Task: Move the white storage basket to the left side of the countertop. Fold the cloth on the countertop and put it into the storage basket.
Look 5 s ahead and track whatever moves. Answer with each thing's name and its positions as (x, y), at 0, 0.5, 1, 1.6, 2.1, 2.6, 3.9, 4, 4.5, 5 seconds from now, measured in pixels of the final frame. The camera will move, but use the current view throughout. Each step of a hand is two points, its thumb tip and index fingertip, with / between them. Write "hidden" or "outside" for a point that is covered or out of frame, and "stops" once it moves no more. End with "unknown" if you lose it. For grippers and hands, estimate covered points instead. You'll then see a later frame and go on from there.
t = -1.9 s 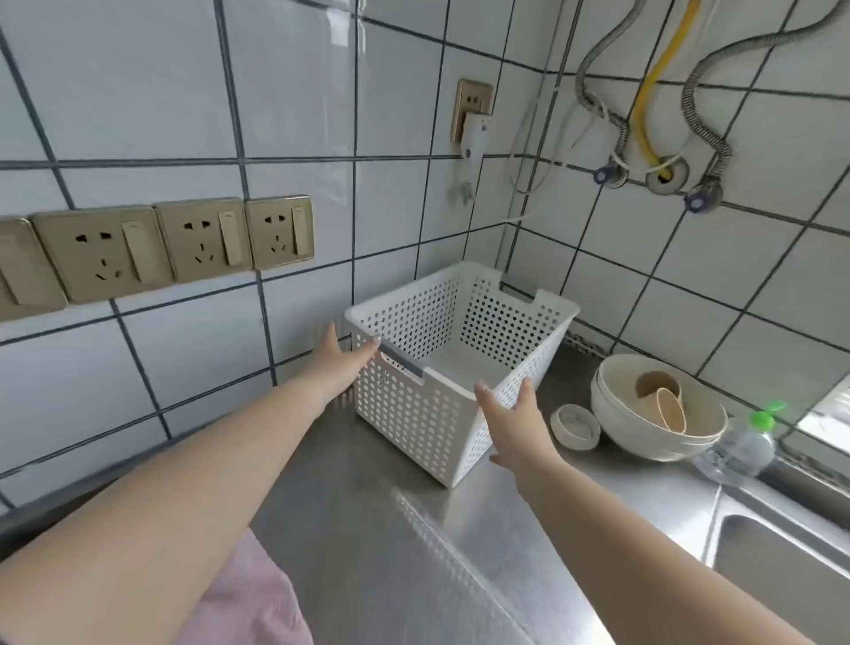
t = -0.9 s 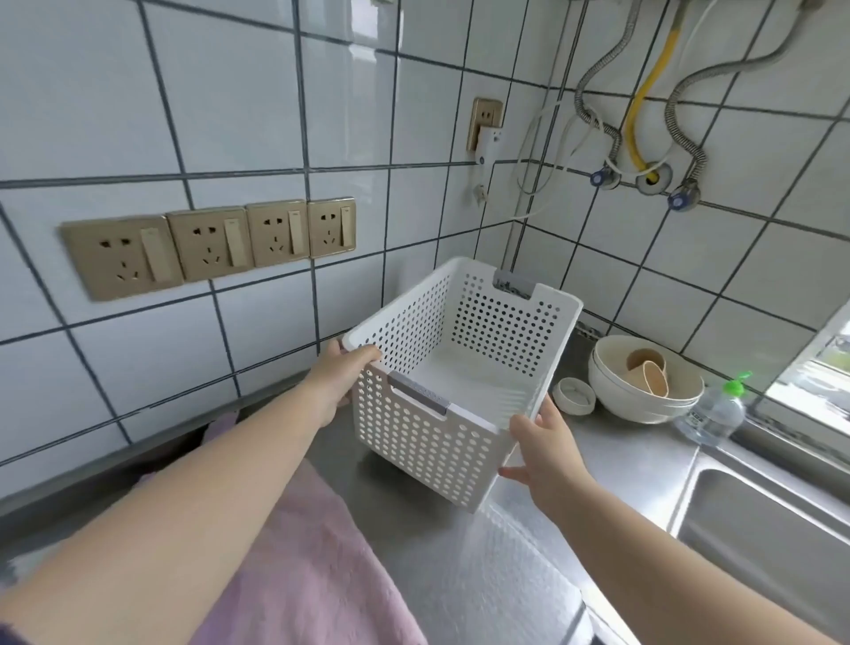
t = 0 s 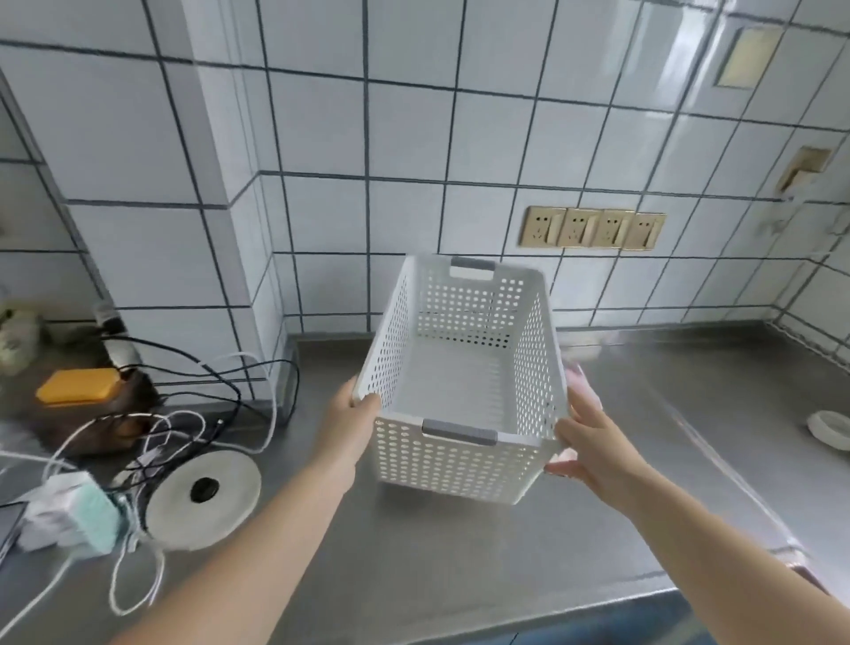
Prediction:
white perforated storage basket: (461, 379) (341, 394) (331, 375) (327, 357) (328, 356) (330, 356) (330, 356) hidden hidden hidden
left hand: (373, 404)/(381, 374) (266, 447)/(267, 407) (260, 421)/(263, 388) (257, 393)/(264, 366) (258, 392)/(266, 369) (292, 370)/(280, 338) outside outside unknown
right hand: (560, 440)/(534, 377) (443, 432)/(421, 386) (425, 407)/(401, 364) (413, 386)/(393, 351) (412, 387)/(393, 355) (420, 378)/(430, 362) outside outside unknown

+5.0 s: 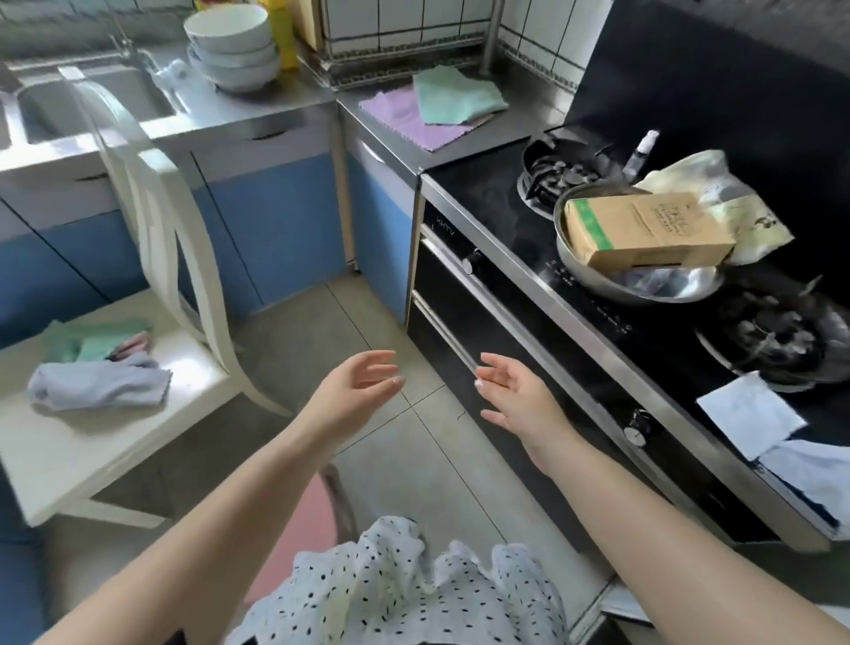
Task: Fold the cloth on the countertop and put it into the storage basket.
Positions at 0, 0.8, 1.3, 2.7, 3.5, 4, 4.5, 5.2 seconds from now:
pink and green two-sided cloth: (457, 97) (457, 97) (457, 97) (456, 98) (490, 32) outside (412, 71) (409, 119)
left hand: (401, 374)/(398, 352) (371, 135)/(372, 129) (379, 88)/(380, 82) (420, 85)/(432, 82) outside outside (376, 34)/(377, 28) (382, 78)/(369, 83)
right hand: (478, 380)/(478, 354) (418, 157)/(420, 143) (423, 112)/(426, 102) (436, 114)/(435, 119) (526, 14)/(524, 18) outside (452, 85)/(443, 76) (456, 118)/(453, 118)

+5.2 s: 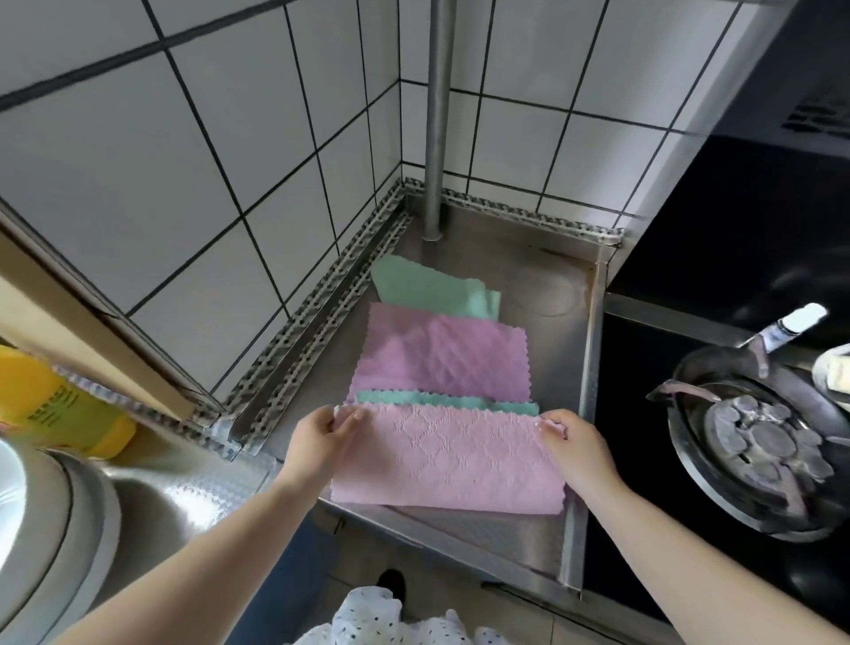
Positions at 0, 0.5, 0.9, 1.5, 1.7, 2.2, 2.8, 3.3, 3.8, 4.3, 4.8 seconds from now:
pink and green two-sided cloth: (449, 455) (447, 445) (445, 445) (445, 448) (445, 448) (445, 448) (442, 450) (463, 406) (485, 425) (477, 422) (475, 438)
left hand: (358, 410)/(342, 437) (367, 391)/(360, 412) (366, 393)/(359, 381) (439, 455)/(435, 425) (432, 457)/(413, 417) (406, 437)/(377, 396) (397, 417)/(368, 377) (398, 390)/(408, 385) (455, 406)/(448, 348) (435, 430)/(422, 383) (414, 470)/(438, 449)
right hand: (539, 424)/(533, 425) (530, 409)/(525, 409) (537, 410)/(539, 396) (453, 460)/(456, 425) (471, 460)/(479, 424) (476, 431)/(477, 394) (435, 411)/(442, 399) (478, 355)/(471, 353) (512, 406)/(521, 351) (511, 446)/(550, 404) (515, 496)/(504, 465)

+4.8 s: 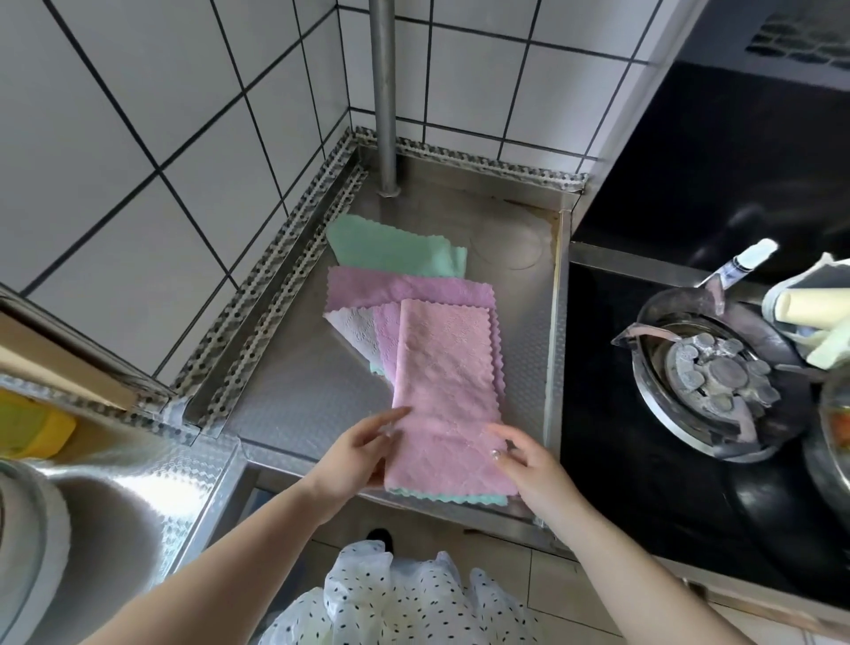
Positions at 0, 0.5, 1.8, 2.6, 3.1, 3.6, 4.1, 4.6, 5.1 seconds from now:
pink and green two-sided cloth: (448, 399) (450, 397) (445, 341) (438, 336) (438, 336) (441, 337) (426, 318) (267, 427) (239, 419)
left hand: (387, 436)/(410, 413) (393, 434)/(394, 429) (411, 316)/(385, 291) (434, 334)/(435, 304) (415, 329)/(410, 297) (399, 329)/(406, 329) (388, 314)/(393, 313) (244, 398)/(239, 384) (271, 406)/(275, 366)
right hand: (490, 452)/(478, 423) (498, 462)/(489, 435) (478, 322)/(483, 325) (444, 338)/(445, 314) (444, 346)/(460, 309) (474, 349)/(483, 333) (466, 319)/(474, 328) (330, 426)/(337, 416) (312, 428)/(311, 421)

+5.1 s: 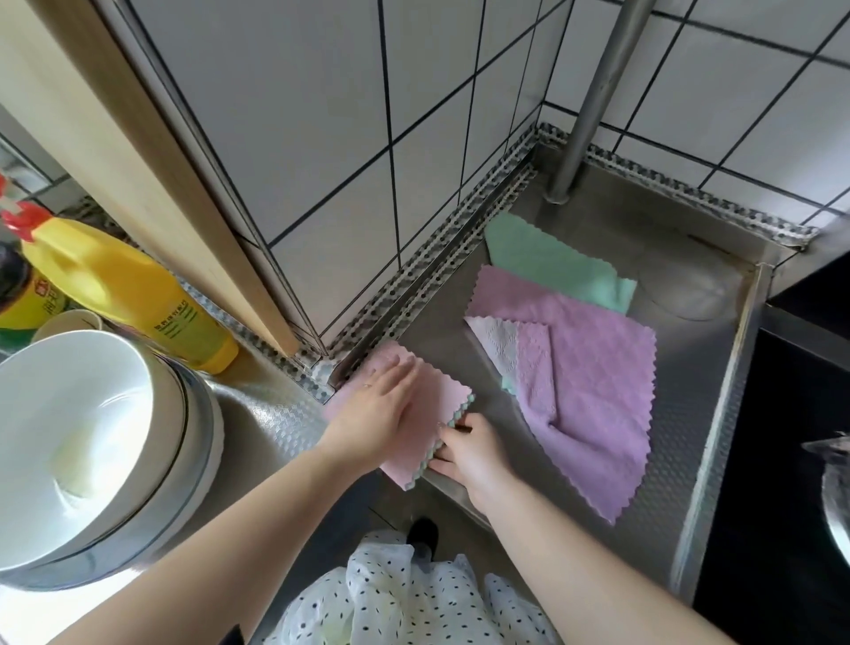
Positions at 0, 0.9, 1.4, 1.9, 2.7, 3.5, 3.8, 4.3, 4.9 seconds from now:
pink and green two-sided cloth: (405, 412) (434, 414) stops
purple and grey two-sided cloth: (571, 376) (565, 366) (573, 357) (611, 317) (778, 223) (598, 428) (592, 412) (586, 397) (590, 396)
left hand: (406, 393)/(417, 354) (539, 368)/(551, 363) (538, 375)/(539, 375) (626, 262)/(615, 256) (677, 174)/(674, 153) (495, 397)/(501, 382) (517, 346)/(522, 332) (536, 313)/(532, 298) (577, 403)/(584, 376)
right hand: (436, 426)/(438, 419) (569, 465)/(581, 451) (617, 436)/(622, 442) (701, 347)/(704, 339) outside (705, 501)/(707, 506) (713, 436)/(705, 435) (701, 400)/(696, 409) (593, 391)/(605, 359)

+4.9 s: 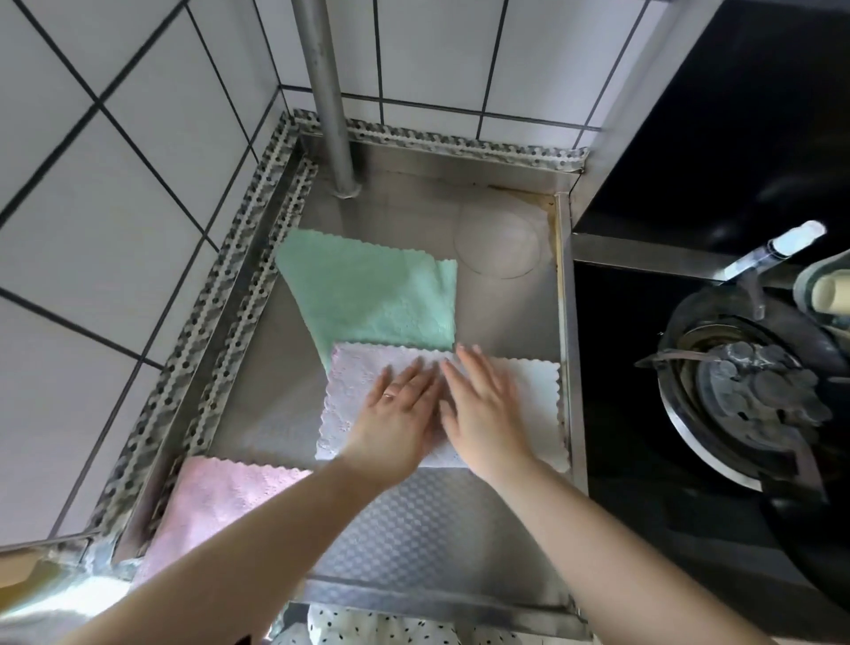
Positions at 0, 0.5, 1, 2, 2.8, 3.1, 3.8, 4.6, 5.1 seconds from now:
purple and grey two-sided cloth: (444, 406) (444, 406) (430, 413) (461, 392) (476, 498) (493, 498) (502, 436) (495, 438) (495, 438)
left hand: (434, 422)/(434, 386) (420, 415)/(399, 355) (326, 401)/(328, 386) (412, 387)/(420, 382) (386, 525)/(431, 491) (431, 522)/(441, 522) (460, 427)/(438, 433) (461, 425)/(475, 377) (475, 428)/(460, 376)
right hand: (445, 402)/(446, 361) (484, 417)/(499, 369) (428, 360)/(426, 339) (509, 314)/(510, 318) (543, 526)/(510, 510) (542, 530)/(526, 518) (532, 452)/(541, 449) (521, 432)/(525, 393) (492, 436)/(505, 388)

